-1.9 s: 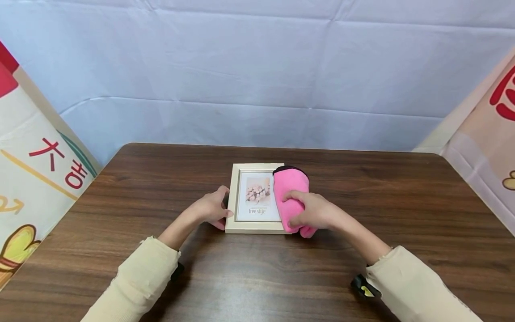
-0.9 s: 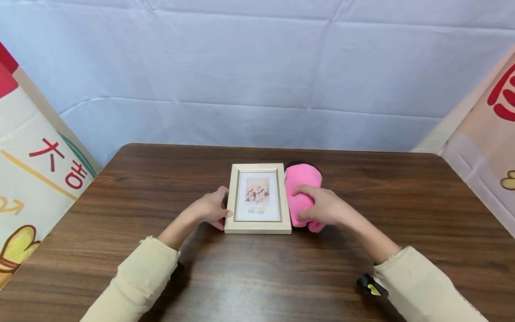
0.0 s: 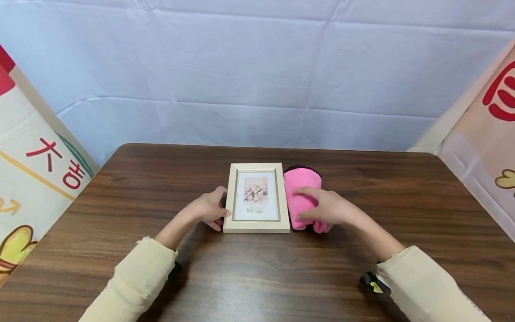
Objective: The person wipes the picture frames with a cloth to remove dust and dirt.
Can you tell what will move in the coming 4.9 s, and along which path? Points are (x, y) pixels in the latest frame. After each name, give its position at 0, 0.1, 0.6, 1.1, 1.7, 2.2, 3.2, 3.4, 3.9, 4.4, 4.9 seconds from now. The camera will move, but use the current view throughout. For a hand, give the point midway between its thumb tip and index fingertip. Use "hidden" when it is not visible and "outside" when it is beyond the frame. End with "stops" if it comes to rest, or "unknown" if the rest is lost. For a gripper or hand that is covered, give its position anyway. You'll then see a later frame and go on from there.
pink cloth with black trim: (304, 197) (304, 197) (304, 198) (304, 198) (304, 198) (304, 198) (303, 194) (304, 195) (305, 193) (307, 192) (313, 187)
left hand: (236, 202) (235, 200) (234, 191) (251, 190) (272, 191) (303, 197) (335, 211) (334, 213) (333, 217) (327, 214) (329, 208)
right hand: (301, 205) (303, 203) (329, 193) (355, 194) (377, 199) (380, 191) (372, 196) stops

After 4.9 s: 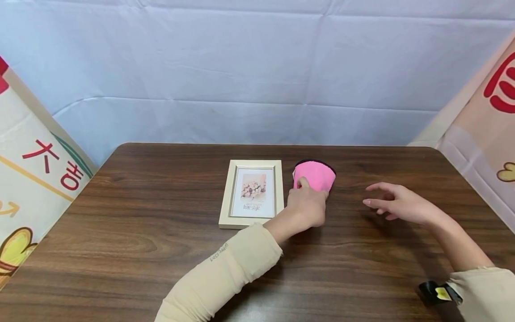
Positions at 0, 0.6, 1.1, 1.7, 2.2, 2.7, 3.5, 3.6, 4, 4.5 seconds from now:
pink cloth with black trim: (311, 184) (298, 170) (274, 166) (238, 165) (221, 167) (215, 171) (211, 173) (211, 173) (212, 183) (213, 192)
left hand: (328, 204) (307, 197) (284, 189) (249, 184) (234, 182) (227, 186) (222, 186) (222, 188) (222, 194) (224, 204)
right hand: (370, 194) (356, 190) (341, 193) (325, 195) (305, 194) (290, 197) stops

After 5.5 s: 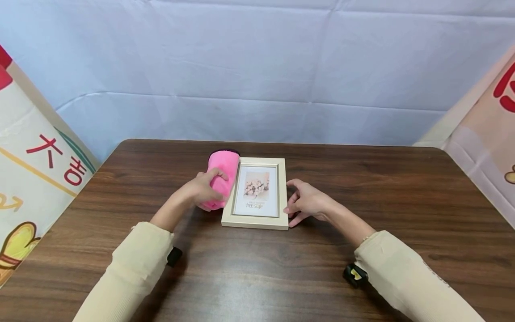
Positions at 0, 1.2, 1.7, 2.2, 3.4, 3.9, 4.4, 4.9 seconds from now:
pink cloth with black trim: (220, 179) (220, 183) (219, 192) (221, 184) (225, 166) (221, 184) (220, 193) (222, 185)
left hand: (232, 190) (231, 196) (229, 206) (231, 196) (236, 177) (232, 197) (230, 208) (232, 198)

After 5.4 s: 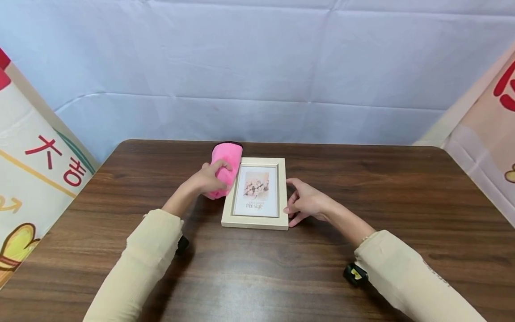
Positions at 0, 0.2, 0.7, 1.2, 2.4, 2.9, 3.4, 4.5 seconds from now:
pink cloth with black trim: (224, 168) (224, 166) (225, 164) (237, 160) (267, 163) (245, 162) (247, 162) (253, 163)
left hand: (235, 180) (235, 178) (237, 176) (248, 173) (279, 178) (257, 175) (261, 176) (267, 178)

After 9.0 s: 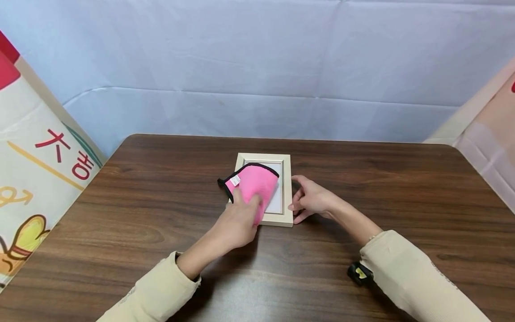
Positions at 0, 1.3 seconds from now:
pink cloth with black trim: (253, 191) (237, 189)
left hand: (262, 215) (244, 211)

